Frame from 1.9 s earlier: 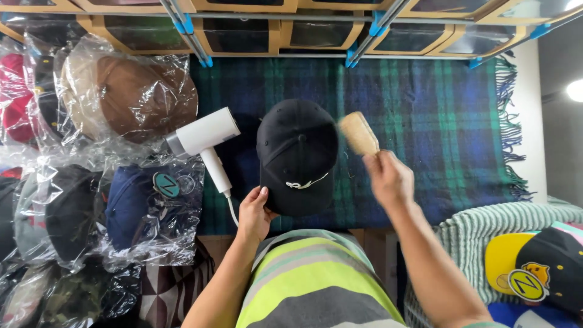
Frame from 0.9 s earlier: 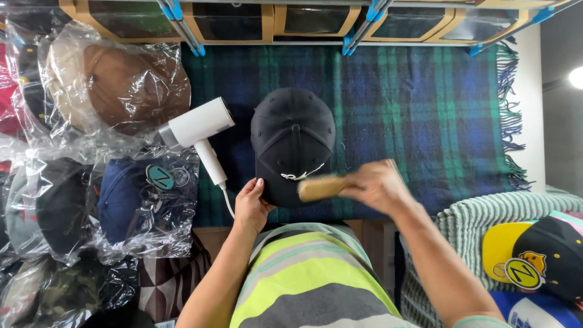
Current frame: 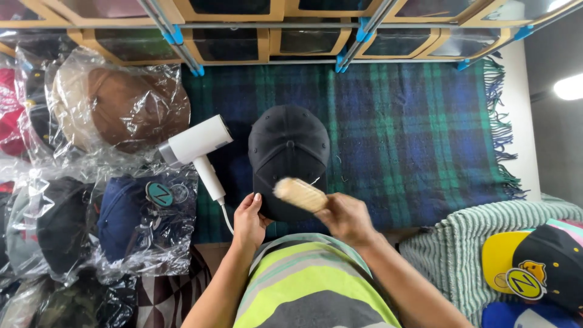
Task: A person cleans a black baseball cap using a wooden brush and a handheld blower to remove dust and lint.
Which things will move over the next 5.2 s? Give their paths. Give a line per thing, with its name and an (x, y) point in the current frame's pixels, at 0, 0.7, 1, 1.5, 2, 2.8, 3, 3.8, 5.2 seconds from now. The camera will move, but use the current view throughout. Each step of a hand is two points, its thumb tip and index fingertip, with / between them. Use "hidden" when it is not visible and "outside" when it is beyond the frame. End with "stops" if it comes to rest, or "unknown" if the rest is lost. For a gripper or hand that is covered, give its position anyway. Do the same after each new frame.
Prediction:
wooden brush: (307, 198) (360, 160) (286, 171) (293, 121) (245, 170) (245, 183) (301, 170) (352, 141) (353, 150)
white handheld blower: (198, 146) (198, 146) (198, 146) (198, 146) (198, 146) hidden hidden (201, 144) (302, 96)
left hand: (257, 198)/(261, 195) (248, 198)/(248, 194) (303, 195)/(294, 175) (282, 135)/(280, 111) (246, 183)/(233, 165) (250, 205)/(236, 190) (301, 201)/(292, 184) (215, 155)/(202, 165) (290, 125)/(269, 107)
right hand: (319, 211)/(324, 208) (360, 175)/(351, 186) (296, 206)/(292, 189) (312, 161)/(314, 148) (304, 138)/(305, 122) (270, 228)/(275, 184) (312, 212)/(308, 194) (338, 156)/(343, 141) (276, 160)/(318, 119)

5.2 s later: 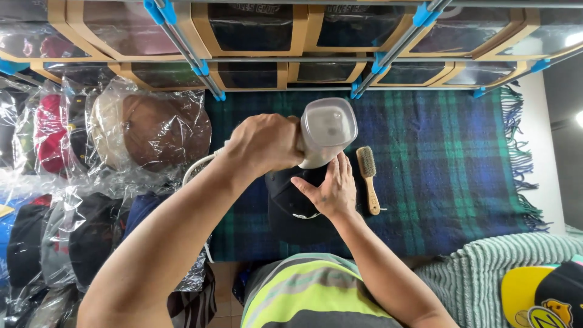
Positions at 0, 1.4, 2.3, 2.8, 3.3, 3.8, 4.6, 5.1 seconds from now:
white handheld blower: (323, 133) (323, 130) (290, 120) (252, 122) (227, 141) (303, 107) (250, 124) (246, 147)
left hand: (310, 157)/(290, 138) (301, 152)/(289, 135) (283, 144)/(265, 135) (248, 141)/(235, 140) (234, 167)/(220, 165) (295, 125)/(278, 117) (247, 142)/(236, 149) (252, 178)/(238, 168)
right hand: (293, 185)/(335, 148) (295, 183)/(336, 151) (297, 180)/(337, 148) (296, 176)/(325, 138) (298, 180)/(329, 140) (295, 180)/(331, 141) (299, 178)/(334, 140) (321, 161)/(330, 140)

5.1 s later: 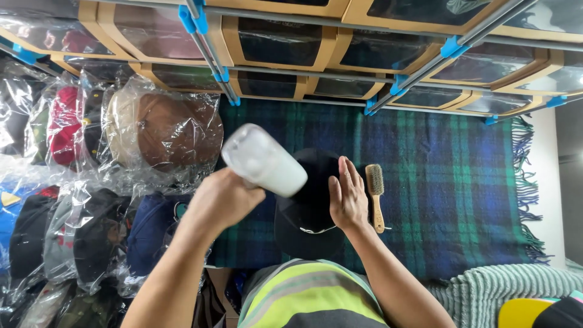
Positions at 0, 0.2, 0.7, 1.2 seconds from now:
white handheld blower: (261, 162) (295, 153) (334, 141) (293, 168)
left hand: (264, 193)/(250, 181) (293, 182)/(273, 168) (312, 166)/(300, 152) (287, 197)/(267, 183)

